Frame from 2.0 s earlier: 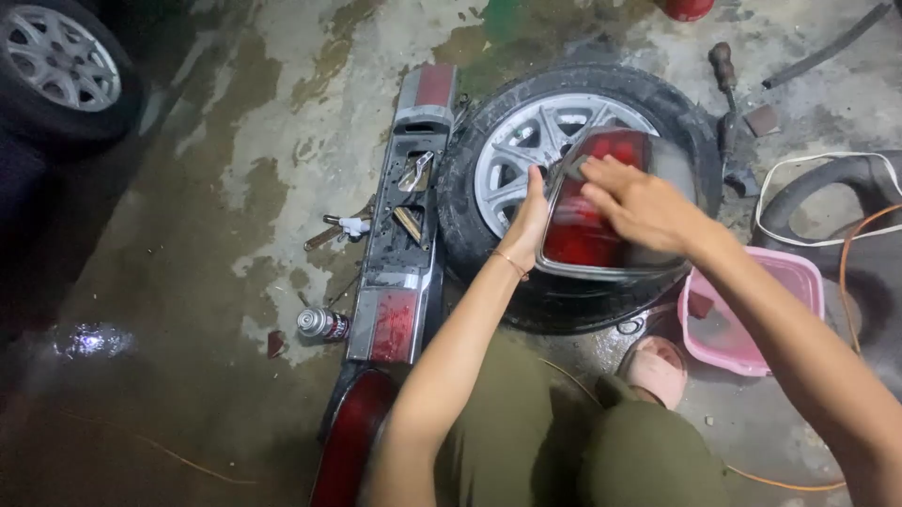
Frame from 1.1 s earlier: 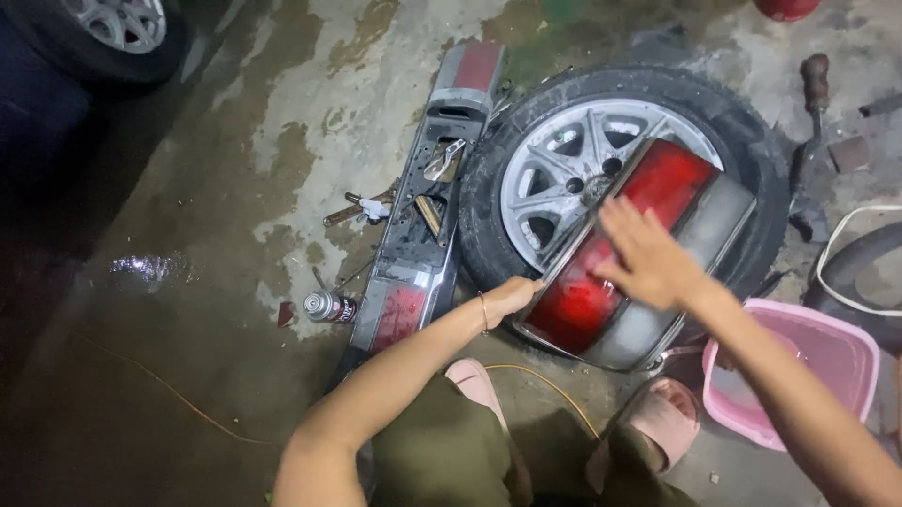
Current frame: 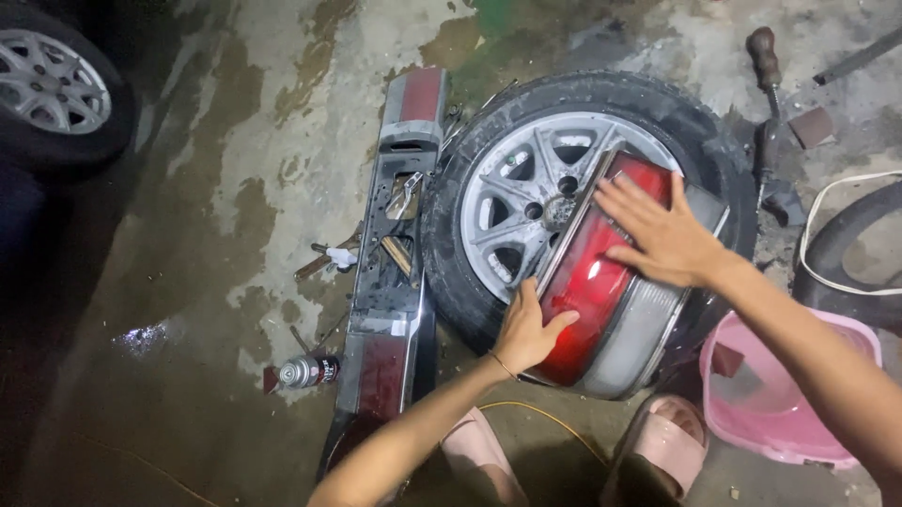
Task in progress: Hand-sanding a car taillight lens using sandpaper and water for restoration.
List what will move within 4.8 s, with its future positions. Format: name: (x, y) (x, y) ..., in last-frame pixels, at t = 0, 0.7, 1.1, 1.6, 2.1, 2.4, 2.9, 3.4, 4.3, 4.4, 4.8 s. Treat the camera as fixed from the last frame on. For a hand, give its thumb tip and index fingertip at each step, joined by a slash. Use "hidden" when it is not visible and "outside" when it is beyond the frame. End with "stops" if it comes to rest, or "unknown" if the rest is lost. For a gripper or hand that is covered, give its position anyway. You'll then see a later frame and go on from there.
dark grey sandpaper piece: (609, 194) (662, 150) (660, 154) (562, 291) (569, 258) (595, 213) (612, 151) (659, 136) (776, 346) (772, 351) (811, 300)
left hand: (577, 311)/(539, 282) (576, 315)/(541, 281) (575, 311)/(537, 279) (563, 362)/(548, 300) (566, 364)/(548, 312) (566, 367)/(546, 312) (569, 369)/(546, 309) (561, 362)/(547, 303) (563, 372)/(553, 318) (563, 373)/(552, 320) (545, 336)/(532, 300)
right hand: (607, 255)/(598, 195) (680, 128)/(674, 151) (674, 154)/(670, 156) (564, 323)/(553, 289) (576, 282)/(559, 255) (608, 230)/(589, 204) (632, 158)/(611, 147) (682, 114)/(669, 130) (772, 352)/(786, 348) (772, 372)/(783, 353) (827, 323)/(829, 298)

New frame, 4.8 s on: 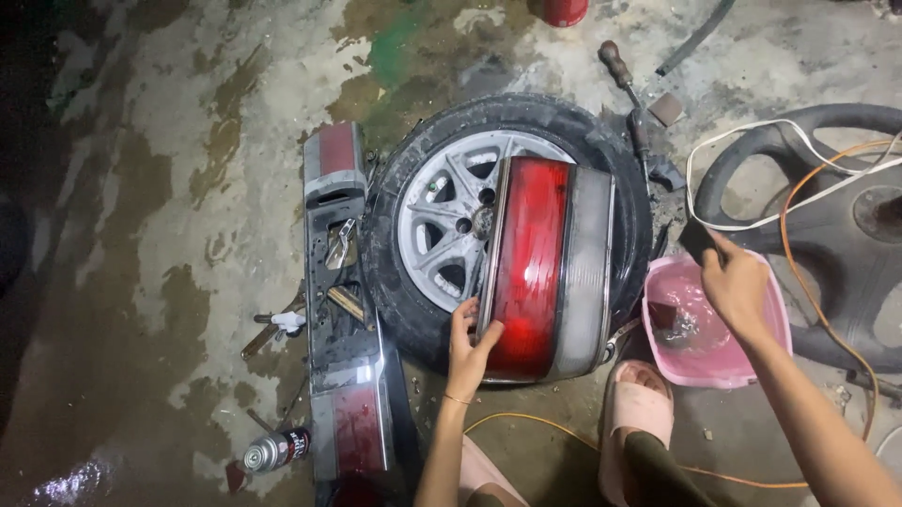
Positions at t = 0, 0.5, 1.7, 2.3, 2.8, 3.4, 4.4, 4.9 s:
dark grey sandpaper piece: (698, 241) (514, 251) (546, 155) (493, 188) (502, 169) (511, 273) (527, 160) (508, 300)
left hand: (498, 328)/(478, 300) (472, 316)/(490, 325) (475, 318)/(492, 333) (520, 323)/(500, 323) (519, 324)/(498, 325) (518, 320)/(497, 318) (514, 318)/(498, 317) (485, 316)/(498, 320)
right hand: (713, 255)/(710, 236) (483, 323)/(504, 248) (511, 189)/(550, 147) (491, 244)/(490, 182) (499, 230)/(501, 167) (534, 341)/(508, 276) (514, 157)/(530, 161) (525, 326)/(498, 295)

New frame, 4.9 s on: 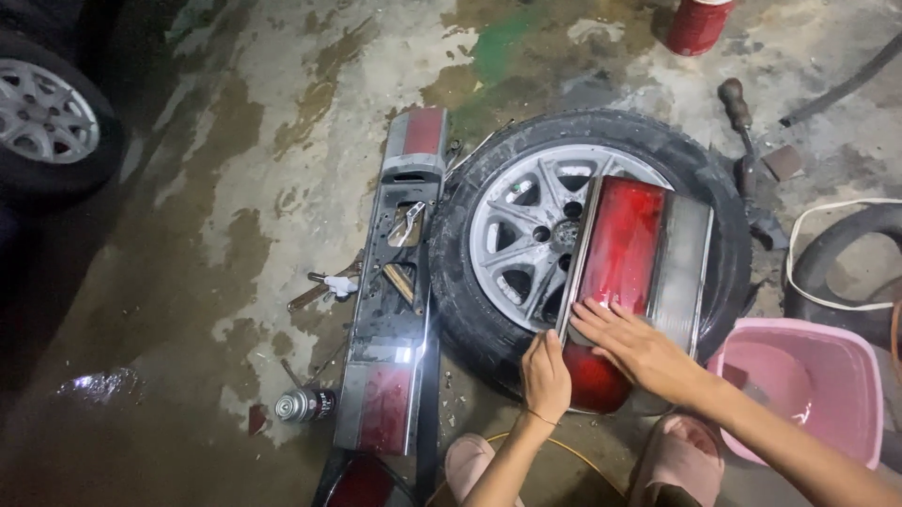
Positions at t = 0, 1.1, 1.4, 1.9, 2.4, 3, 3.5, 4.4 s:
dark grey sandpaper piece: (584, 327) (629, 194) (585, 342) (603, 194) (605, 261) (613, 209) (612, 197) (611, 187)
right hand: (595, 358)/(575, 319) (630, 206)/(621, 186) (595, 365)/(575, 335) (614, 216)/(595, 194) (591, 328)/(594, 250) (589, 271)/(607, 208) (599, 243)/(610, 186) (599, 242)/(606, 177)

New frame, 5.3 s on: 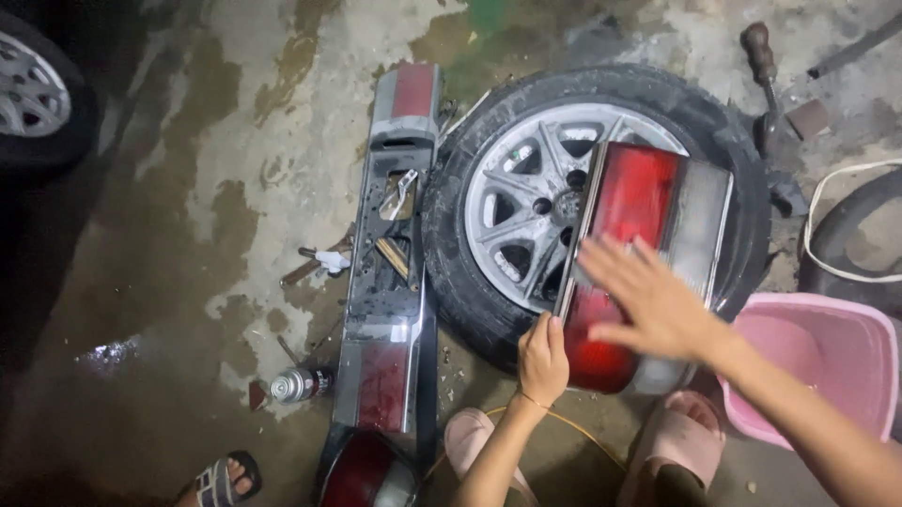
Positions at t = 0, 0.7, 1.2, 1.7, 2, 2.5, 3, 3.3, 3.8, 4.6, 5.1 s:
dark grey sandpaper piece: (589, 266) (632, 138) (610, 230) (630, 229) (676, 149) (681, 149) (588, 281) (603, 164) (684, 123) (578, 325) (595, 258)
right hand: (584, 343)/(576, 257) (617, 180)/(630, 123) (595, 284)/(602, 220) (593, 276)/(642, 217) (637, 169)/(689, 138) (643, 172)/(692, 138) (574, 345)/(579, 265) (594, 195)/(597, 146) (720, 115)/(699, 123) (607, 333)/(568, 314) (620, 271)/(590, 258)

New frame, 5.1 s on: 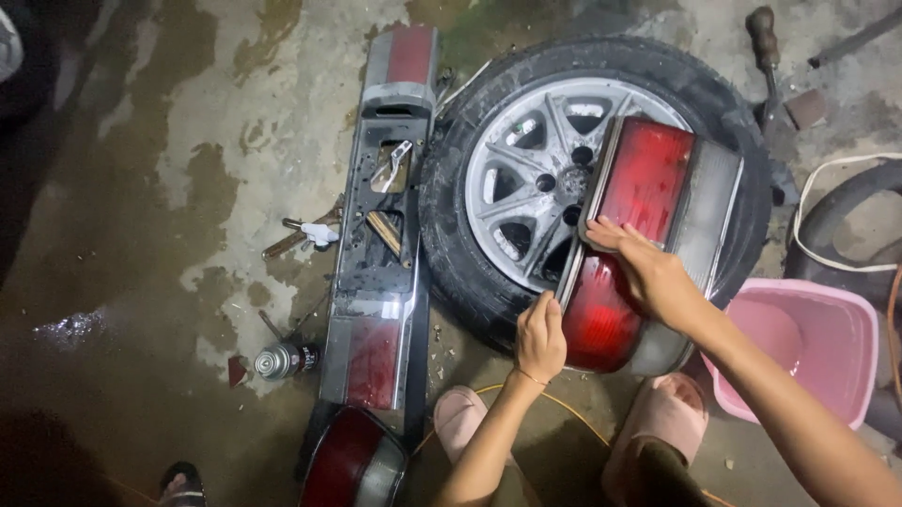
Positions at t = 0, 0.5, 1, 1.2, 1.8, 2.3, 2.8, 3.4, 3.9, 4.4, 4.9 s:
dark grey sandpaper piece: (593, 235) (619, 152) (639, 100) (651, 100) (655, 103) (689, 93) (725, 96) (805, 299) (728, 332) (740, 323) (753, 336)
right hand: (617, 249)/(589, 235) (636, 176)/(625, 160) (657, 108)/(651, 101) (667, 108)/(662, 101) (677, 105)/(666, 88) (702, 95)/(697, 73) (739, 93)/(735, 71) (828, 296)/(821, 291) (717, 341)/(749, 315) (726, 341)/(750, 312) (761, 337)/(767, 329)

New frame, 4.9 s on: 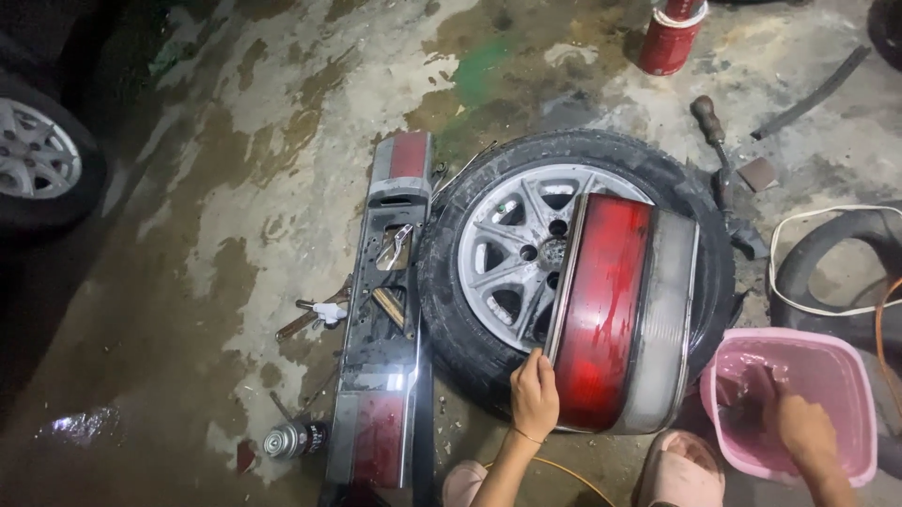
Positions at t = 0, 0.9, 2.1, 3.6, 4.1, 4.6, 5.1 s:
dark grey sandpaper piece: (758, 390) (724, 387) (746, 386) (747, 350) (579, 346) (582, 267) (590, 233)
right hand: (766, 390)/(771, 381) (729, 393)/(718, 379) (768, 385)/(759, 392) (761, 351)/(757, 337) (563, 405)/(575, 342) (566, 316)/(584, 256) (573, 277)/(599, 221)

